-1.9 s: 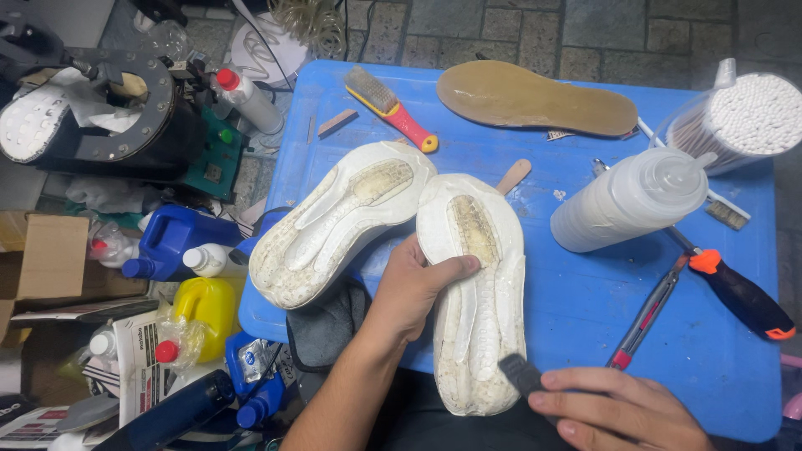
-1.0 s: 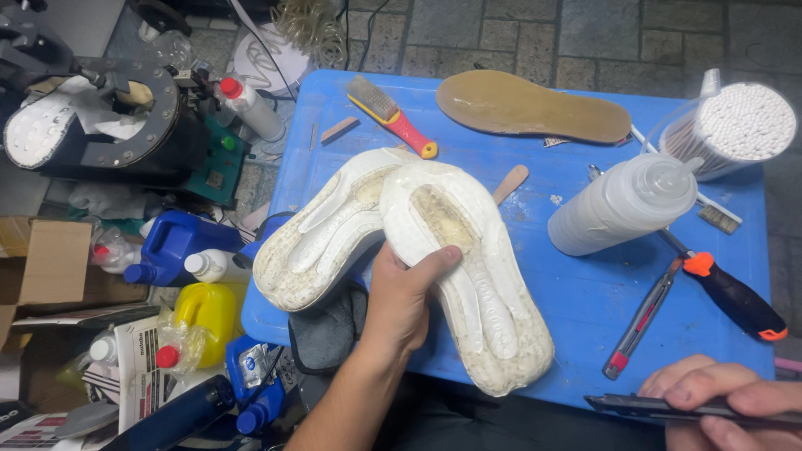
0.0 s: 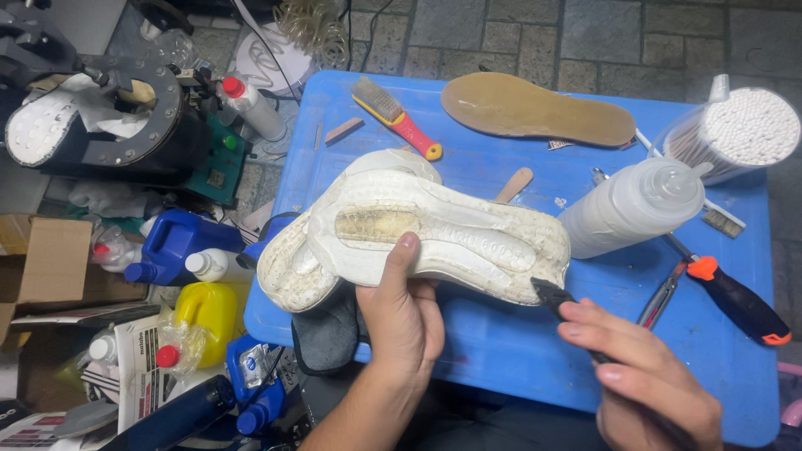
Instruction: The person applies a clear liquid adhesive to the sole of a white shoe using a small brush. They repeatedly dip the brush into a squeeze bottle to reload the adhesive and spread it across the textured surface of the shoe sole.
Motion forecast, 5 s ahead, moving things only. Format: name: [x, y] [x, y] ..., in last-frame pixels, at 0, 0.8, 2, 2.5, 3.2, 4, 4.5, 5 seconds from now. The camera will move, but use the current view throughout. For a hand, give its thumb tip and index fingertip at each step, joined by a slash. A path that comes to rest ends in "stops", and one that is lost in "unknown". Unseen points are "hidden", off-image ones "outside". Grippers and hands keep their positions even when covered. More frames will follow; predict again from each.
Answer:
white-soled shoe: [439, 236] [459, 253] [472, 325] [477, 314] [445, 303] [459, 320] stops
small black brush: [608, 366] [519, 346] hidden [537, 301] [597, 313] [656, 259] [664, 258] [688, 272]
translucent squeeze bottle: [632, 208] [632, 208] [632, 208] [632, 208] [632, 208] [660, 193] [645, 196] [663, 207]
left hand: [407, 239]/[390, 212] [422, 268]/[398, 229] [321, 397]/[395, 305] [466, 328]/[439, 248] [433, 317]/[397, 242] [449, 342]/[416, 261] [454, 346]/[417, 261] [451, 338]/[410, 257]
right hand: [594, 365]/[617, 359] [493, 348]/[492, 323] [525, 315]/[508, 290] [510, 296]/[497, 289] [704, 248]/[564, 233] [653, 218]/[627, 201] [603, 227]/[607, 209] [616, 236]/[636, 204]

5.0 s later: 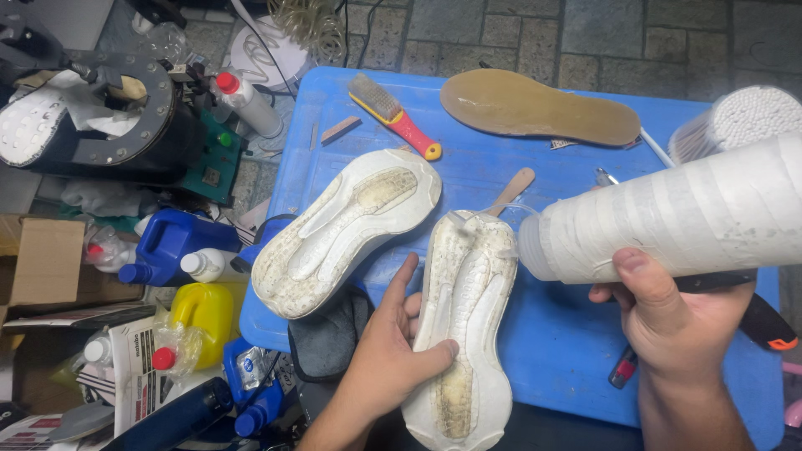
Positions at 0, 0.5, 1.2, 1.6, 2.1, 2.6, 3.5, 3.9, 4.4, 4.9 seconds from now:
white-soled shoe: [462, 328] [464, 326] [463, 322] [459, 316] [455, 308] [465, 294] [477, 309] [459, 331] [453, 346] [456, 353]
small black brush: [695, 283] [694, 302] [670, 329] [666, 348] [674, 360] [705, 400] [610, 368] [615, 331] [673, 376] [623, 346]
translucent squeeze bottle: [670, 215] [663, 239] [645, 270] [644, 293] [648, 306] [675, 340] [618, 278] [639, 241] [657, 239] [657, 239]
left hand: [452, 346]/[409, 262] [454, 338]/[412, 256] [455, 333]/[411, 252] [449, 325]/[407, 245] [446, 317]/[405, 237] [454, 300]/[407, 222] [468, 318]/[425, 238] [445, 355]/[421, 255] [436, 371]/[436, 272] [440, 381]/[441, 278]
right hand: [621, 245]/[641, 212] [625, 270]/[634, 235] [596, 308]/[617, 247] [601, 330]/[608, 273] [612, 343]/[616, 283] [637, 375]/[684, 279] [668, 264]/[584, 270] [677, 246]/[586, 256] [717, 407]/[640, 344] [609, 361]/[594, 334]

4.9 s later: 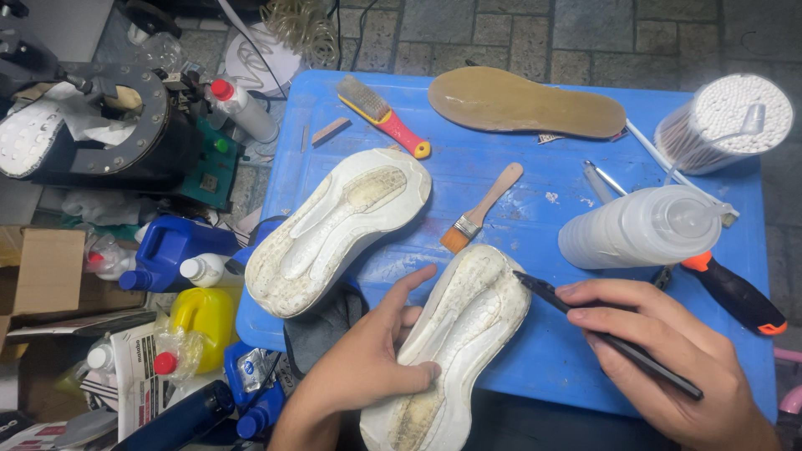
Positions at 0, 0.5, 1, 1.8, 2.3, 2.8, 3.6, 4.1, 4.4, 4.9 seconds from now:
white-soled shoe: [449, 348] [454, 338] [457, 332] [467, 327] [467, 325] [467, 316] [471, 309] [475, 307] [474, 306] [477, 299]
small black brush: [610, 336] [584, 333] [595, 330] [584, 331] [590, 319] [583, 356] [567, 363] [562, 375] [562, 373] [561, 366]
left hand: [432, 376]/[433, 275] [442, 365]/[440, 263] [444, 359]/[438, 257] [455, 353]/[433, 250] [455, 350]/[434, 248] [458, 341]/[430, 242] [461, 335]/[434, 235] [464, 332]/[438, 232] [464, 326]/[437, 229] [466, 315]/[438, 225]
right hand: [597, 351]/[582, 324] [581, 350]/[558, 316] [596, 353]/[569, 316] [580, 342]/[560, 311] [589, 339]/[561, 304] [571, 365]/[559, 335] [568, 374]/[549, 349] [567, 397]/[546, 372] [564, 408]/[545, 381] [571, 410]/[546, 378]

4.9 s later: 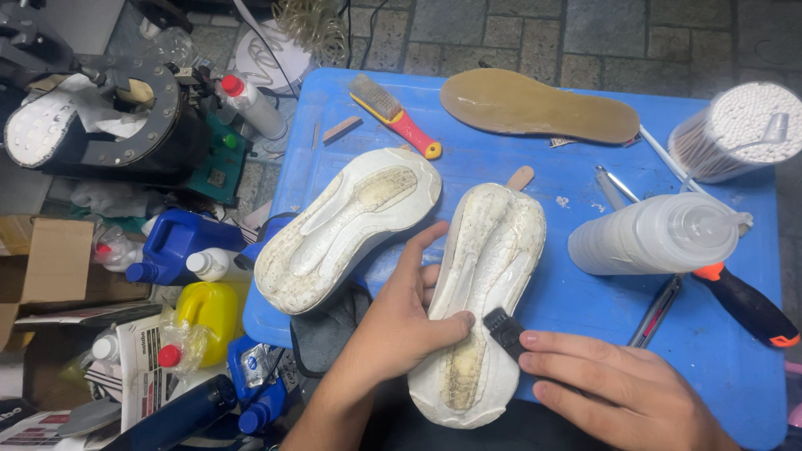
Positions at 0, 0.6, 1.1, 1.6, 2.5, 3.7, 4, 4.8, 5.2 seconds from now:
white-soled shoe: [480, 304] [478, 300] [475, 292] [477, 288] [477, 287] [472, 275] [473, 274] [476, 273] [480, 279]
small black brush: [564, 376] [571, 383] [571, 380] [626, 327] [610, 344] [604, 350] [615, 362] [615, 377] [611, 345]
left hand: [468, 321]/[443, 228] [468, 311]/[441, 224] [464, 302]/[433, 219] [466, 300]/[430, 217] [466, 304]/[431, 218] [462, 293]/[423, 213] [464, 290]/[427, 218] [463, 284]/[440, 213] [470, 287]/[452, 221]
right hand: [573, 421]/[549, 388] [589, 423]/[563, 386] [573, 405]/[565, 376] [609, 327]/[621, 302] [591, 336]/[604, 315] [588, 342]/[599, 322] [598, 355]/[610, 337] [597, 369]/[609, 349] [597, 343]/[614, 322]

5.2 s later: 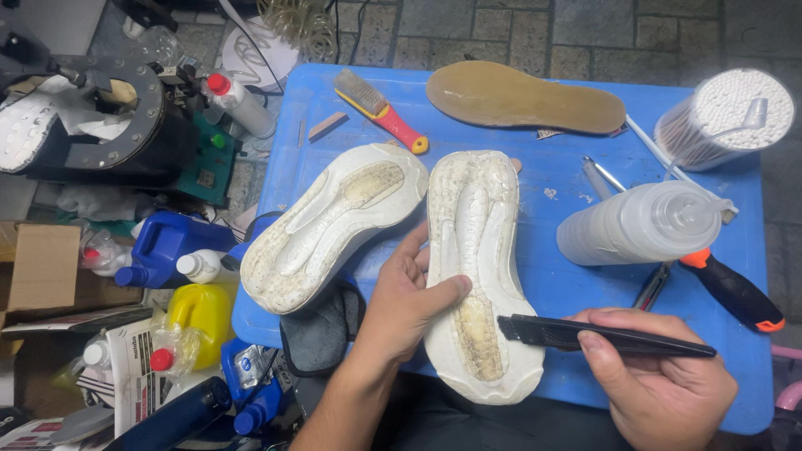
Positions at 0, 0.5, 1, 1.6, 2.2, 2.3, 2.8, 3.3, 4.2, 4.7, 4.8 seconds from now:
white-soled shoe: [475, 276] [471, 276] [466, 282] [471, 283] [476, 274] [477, 273] [475, 274] [474, 272] [472, 268] [458, 270] [459, 271]
small black brush: [605, 338] [682, 353] [649, 356] [617, 301] [650, 325] [656, 326] [642, 325] [659, 352] [607, 337] [599, 290] [602, 297]
translucent squeeze bottle: [637, 225] [637, 225] [637, 225] [637, 229] [667, 255] [665, 259] [654, 259] [656, 290] [631, 263] [605, 224] [605, 224]
left hand: [465, 284]/[446, 218] [461, 286]/[449, 222] [453, 278]/[455, 238] [458, 317]/[426, 224] [462, 299]/[428, 224] [462, 298]/[427, 222] [463, 298]/[426, 220] [459, 295]/[425, 219] [460, 293]/[426, 220] [446, 301]/[430, 232] [447, 302]/[435, 236]
right hand: [591, 337]/[608, 316] [708, 347]/[685, 344] [699, 318]/[676, 315] [701, 234]/[617, 211] [651, 296]/[637, 270] [638, 303]/[635, 282] [600, 300]/[605, 289] [606, 334]/[610, 302] [663, 278]/[612, 254] [656, 214]/[595, 210] [655, 216]/[590, 218]

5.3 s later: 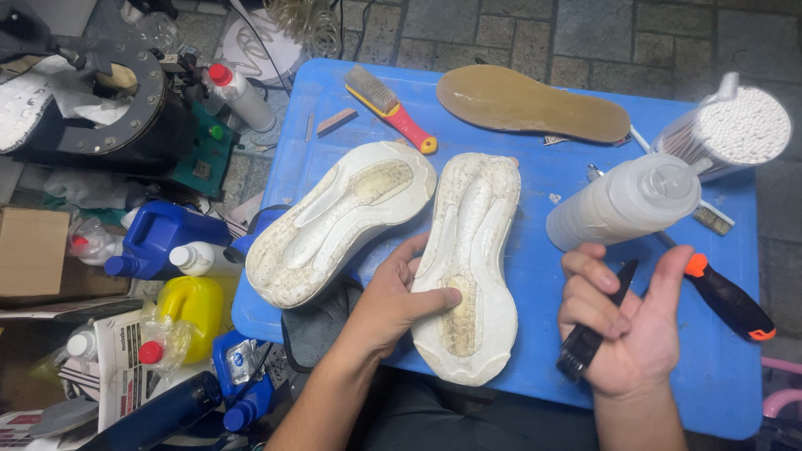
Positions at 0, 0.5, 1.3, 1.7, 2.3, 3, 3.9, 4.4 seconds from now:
small black brush: [598, 321] [606, 328] [555, 302] [578, 291] [552, 355] [572, 276] [595, 307] [545, 327]
left hand: [456, 299]/[446, 234] [459, 298]/[439, 230] [463, 299]/[437, 230] [462, 300]/[436, 230] [468, 299]/[440, 228] [473, 303]/[438, 229] stops
right hand: [678, 247]/[598, 258] [607, 342]/[590, 312] [535, 322]/[546, 291] [544, 298]/[569, 276] [542, 352]/[544, 322] [545, 283]/[553, 272] [559, 303]/[573, 291] [539, 335]/[536, 301]

